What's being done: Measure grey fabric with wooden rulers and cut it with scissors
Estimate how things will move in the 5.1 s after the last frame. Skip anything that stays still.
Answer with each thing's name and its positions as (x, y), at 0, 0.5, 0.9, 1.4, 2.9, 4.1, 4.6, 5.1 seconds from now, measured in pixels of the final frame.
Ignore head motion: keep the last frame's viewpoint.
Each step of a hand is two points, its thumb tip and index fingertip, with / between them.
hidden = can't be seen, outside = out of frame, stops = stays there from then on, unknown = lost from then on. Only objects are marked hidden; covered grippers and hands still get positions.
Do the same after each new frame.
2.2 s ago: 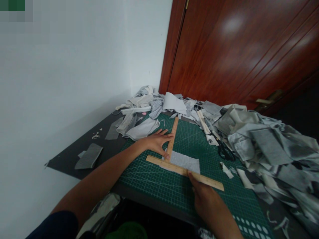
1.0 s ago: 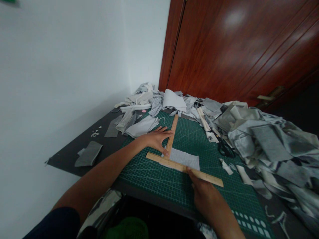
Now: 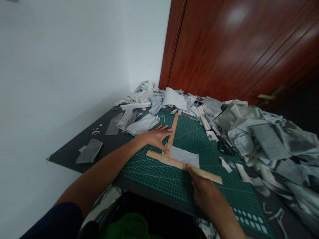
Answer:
wooden ruler: (172, 134) (172, 134) (172, 134) (172, 133) hidden (172, 132) (174, 124) (173, 130)
pink tailor's chalk: hidden hidden hidden hidden hidden hidden (159, 127) (167, 141)

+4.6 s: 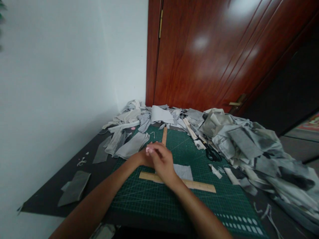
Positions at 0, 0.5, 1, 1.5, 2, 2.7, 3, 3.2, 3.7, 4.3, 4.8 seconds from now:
wooden ruler: (164, 140) (164, 146) (162, 148) (165, 145) (164, 147) stops
pink tailor's chalk: (148, 150) (159, 159) (156, 159) (156, 159) (156, 160) (156, 157) (158, 163) (157, 169) (159, 168) stops
left hand: (162, 166)/(168, 148) (161, 173)/(166, 149) (161, 170)/(164, 146) (161, 170)/(165, 146) (157, 163)/(160, 158) (157, 160)/(155, 156) (160, 167)/(157, 165) (159, 172)/(157, 170) (162, 170)/(159, 170) (161, 174)/(160, 169) (160, 177)/(159, 173)
right hand: (151, 151)/(147, 152) (159, 158)/(158, 158) (162, 163)/(161, 155) (162, 163)/(160, 154) (164, 163)/(161, 157) (166, 160)/(162, 157) (164, 161)/(162, 158) (165, 162)/(162, 157) (164, 160)/(162, 158) stops

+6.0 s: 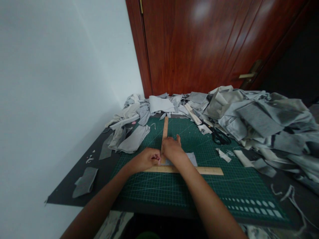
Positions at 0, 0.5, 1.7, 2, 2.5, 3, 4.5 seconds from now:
pink tailor's chalk: (159, 161) (159, 160) (160, 151) (160, 153) (158, 164) (154, 149) (153, 148)
left hand: (159, 163)/(159, 164) (158, 161)/(159, 162) (160, 153)/(159, 153) (161, 155)/(159, 156) (161, 165)/(159, 165) (155, 150)/(155, 149) (179, 181)/(178, 176)

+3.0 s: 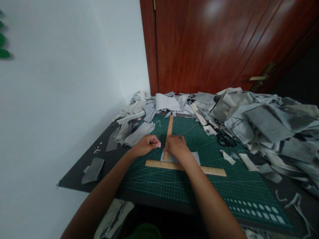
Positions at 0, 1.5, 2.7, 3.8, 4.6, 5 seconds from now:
wooden ruler: (185, 168) (183, 166) (180, 165) (169, 162) (168, 154) (178, 144)
wooden ruler: (168, 137) (169, 135) (169, 136) (179, 127) stops
grey rectangular fabric piece: (174, 159) (174, 159) (174, 159) (174, 159) (184, 162) (177, 160)
left hand: (160, 146)/(159, 145) (181, 177)/(181, 172) (158, 160)/(157, 161) (182, 187)/(188, 171) (183, 184)/(182, 169) (182, 179)/(176, 165)
right hand: (170, 147)/(168, 144) (170, 148)/(169, 142) (169, 150)/(169, 142) (182, 153)/(183, 149) (185, 152)/(184, 151) (189, 148)/(191, 150)

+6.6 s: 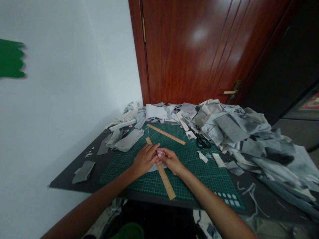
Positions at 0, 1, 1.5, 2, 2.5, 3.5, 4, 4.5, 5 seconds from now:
wooden ruler: (160, 167) (167, 164) stops
pink tailor's chalk: (159, 153) (174, 145) (173, 145) (173, 144) (172, 147) (173, 146) (178, 140) stops
grey rectangular fabric piece: (153, 167) (150, 162) (150, 160) (150, 158) (150, 158) (144, 158) stops
left hand: (157, 154)/(160, 147) (164, 162)/(166, 152) (163, 164)/(164, 153) (165, 167)/(165, 154) (165, 164)/(168, 156) (167, 169)/(167, 155) stops
right hand: (157, 154)/(155, 154) (170, 144)/(173, 145) (169, 144)/(171, 146) (170, 143)/(172, 145) (170, 147)/(171, 147) (170, 145)/(172, 147) (175, 140)/(176, 142) unknown

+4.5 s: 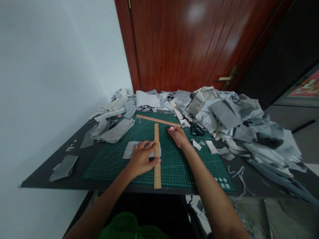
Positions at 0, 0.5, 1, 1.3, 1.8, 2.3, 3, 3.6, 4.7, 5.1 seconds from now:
pink tailor's chalk: (170, 129) (169, 130) (168, 130) (168, 130) (167, 131) (166, 132) (161, 143) (161, 147) (162, 155) (163, 150)

